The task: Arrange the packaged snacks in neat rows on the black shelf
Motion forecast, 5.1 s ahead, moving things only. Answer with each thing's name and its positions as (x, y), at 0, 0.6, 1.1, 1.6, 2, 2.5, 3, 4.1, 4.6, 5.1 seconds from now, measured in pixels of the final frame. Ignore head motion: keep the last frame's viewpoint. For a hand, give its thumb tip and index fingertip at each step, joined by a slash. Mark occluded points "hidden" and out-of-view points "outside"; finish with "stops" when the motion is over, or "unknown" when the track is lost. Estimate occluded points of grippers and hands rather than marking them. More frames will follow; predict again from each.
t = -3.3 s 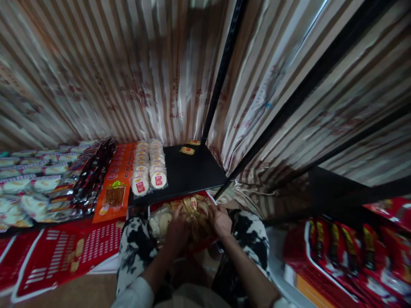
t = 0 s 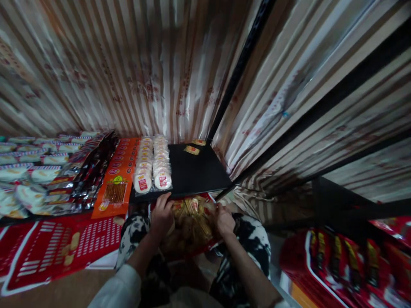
round rice cracker packet with red label: hidden (199, 217) (170, 203) (163, 187) (163, 185) (163, 183) (163, 179) stops
left hand: (169, 206)/(174, 202) (186, 221)/(186, 209) (170, 205)/(170, 203) (160, 196)/(163, 188) (162, 196)/(165, 187) (163, 198)/(165, 184) (163, 193)/(165, 179) (164, 188)/(165, 176) (144, 190)/(142, 181) (143, 188)/(142, 179)
right hand: (212, 209)/(213, 206) (207, 209)/(206, 213) (175, 200)/(178, 194) (168, 184)/(168, 178) (169, 182)/(169, 177) (160, 157)/(161, 150) (159, 150)/(159, 148) (153, 144)/(152, 142) (151, 174)/(145, 171) (148, 197)/(142, 189)

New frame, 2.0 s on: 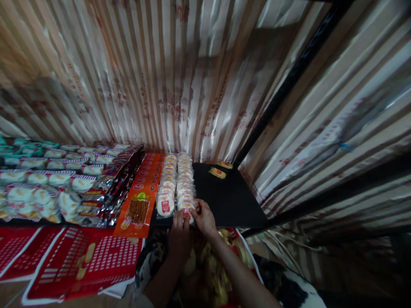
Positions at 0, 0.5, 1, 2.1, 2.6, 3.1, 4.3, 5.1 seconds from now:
round rice cracker packet with red label: (186, 211) (187, 210) (186, 204) stops
left hand: (185, 225)/(189, 215) (186, 227)/(189, 211) (186, 221)/(189, 206) (187, 216)/(189, 202) (167, 215)/(166, 204) (165, 212)/(165, 201) (192, 261)/(193, 241) (192, 246)/(196, 245)
right hand: (193, 209)/(192, 202) (185, 179)/(185, 171) (183, 171)/(183, 167) (179, 164)/(177, 161) (176, 199)/(170, 194) (171, 224)/(165, 213) (201, 257)/(195, 247) (213, 251)/(211, 241)

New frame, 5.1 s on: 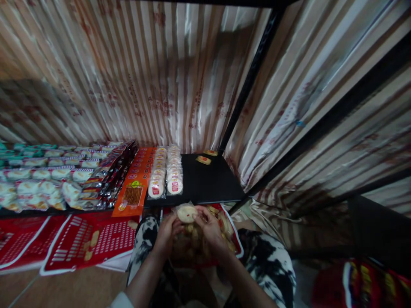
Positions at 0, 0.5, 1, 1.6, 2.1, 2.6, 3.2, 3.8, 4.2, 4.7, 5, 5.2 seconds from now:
round rice cracker packet with red label: (186, 213) (184, 215) (178, 212) (178, 206) (179, 197) (176, 190) (176, 188) stops
left hand: (177, 214)/(181, 214) (179, 215)/(176, 208) (173, 212)/(168, 202) (173, 209)/(172, 206) (171, 198)/(168, 189) (174, 203)/(176, 192) (177, 199)/(177, 189) (179, 202)/(179, 191) (178, 199)/(179, 188) (182, 206)/(187, 201) (194, 229)/(200, 222) (196, 238)/(204, 231)
right hand: (193, 215)/(193, 210) (192, 219)/(190, 220) (183, 209)/(184, 206) (184, 212)/(183, 211) (182, 197)/(182, 192) (180, 194)/(180, 188) (180, 191)/(183, 183) (181, 173)/(180, 168) (173, 164)/(172, 161) (212, 189)/(210, 187) (224, 221)/(227, 218) (227, 223)/(228, 222)

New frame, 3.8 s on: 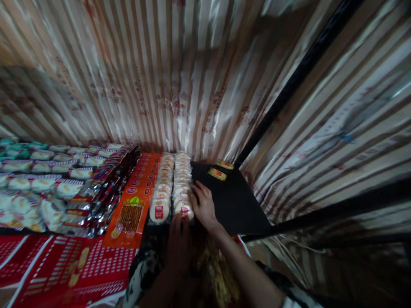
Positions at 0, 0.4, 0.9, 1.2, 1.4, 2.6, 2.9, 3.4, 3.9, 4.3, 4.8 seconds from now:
round rice cracker packet with red label: hidden hidden hidden hidden hidden (193, 254) (183, 239) (158, 219) (157, 218) (161, 219) (163, 211)
left hand: (188, 233)/(189, 218) (187, 229)/(188, 214) (193, 243)/(199, 236) (207, 279)/(215, 268) (210, 294)/(219, 282) (183, 260)/(186, 258) (173, 244)/(175, 233) (160, 229)/(149, 213) (159, 225)/(152, 211) (159, 224)/(154, 210) (162, 217)/(157, 203)
right hand: (192, 195)/(191, 186) (182, 179)/(180, 174) (233, 223)/(229, 218) (244, 263)/(247, 257) (248, 267)/(248, 264) (200, 253)/(201, 238) (187, 237)/(189, 234) (164, 219)/(166, 220) (170, 217)/(169, 203) (153, 194)/(152, 186) (152, 186)/(153, 183)

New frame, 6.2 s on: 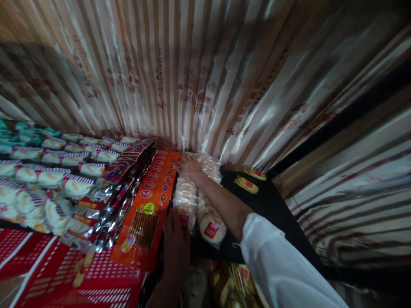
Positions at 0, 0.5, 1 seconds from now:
right hand: (173, 166)/(177, 164) (212, 158)/(209, 152) (221, 164)/(209, 163)

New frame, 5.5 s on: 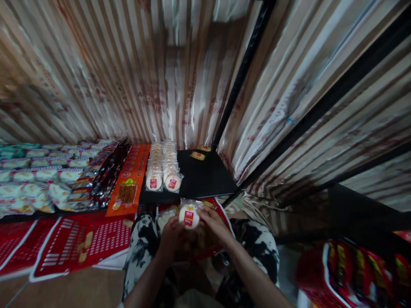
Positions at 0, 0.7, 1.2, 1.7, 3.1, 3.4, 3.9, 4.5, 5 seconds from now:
round rice cracker packet with red label: (189, 216) (183, 206) (180, 200) (186, 203) (177, 194) (175, 190) (175, 186) stops
left hand: (185, 222)/(184, 218) (177, 212)/(176, 210) (174, 205)/(173, 202) (174, 207)/(177, 203) (173, 200)/(171, 196) (169, 200)/(167, 191) (170, 195)/(167, 187) (169, 197)/(169, 188) (172, 233)/(166, 222)
right hand: (197, 211)/(195, 210) (185, 208)/(183, 204) (182, 201)/(181, 197) (185, 199)/(185, 192) (180, 194)/(181, 194) (179, 191)/(179, 189) (179, 185)/(179, 179) (181, 187)/(184, 182) (177, 225)/(172, 219)

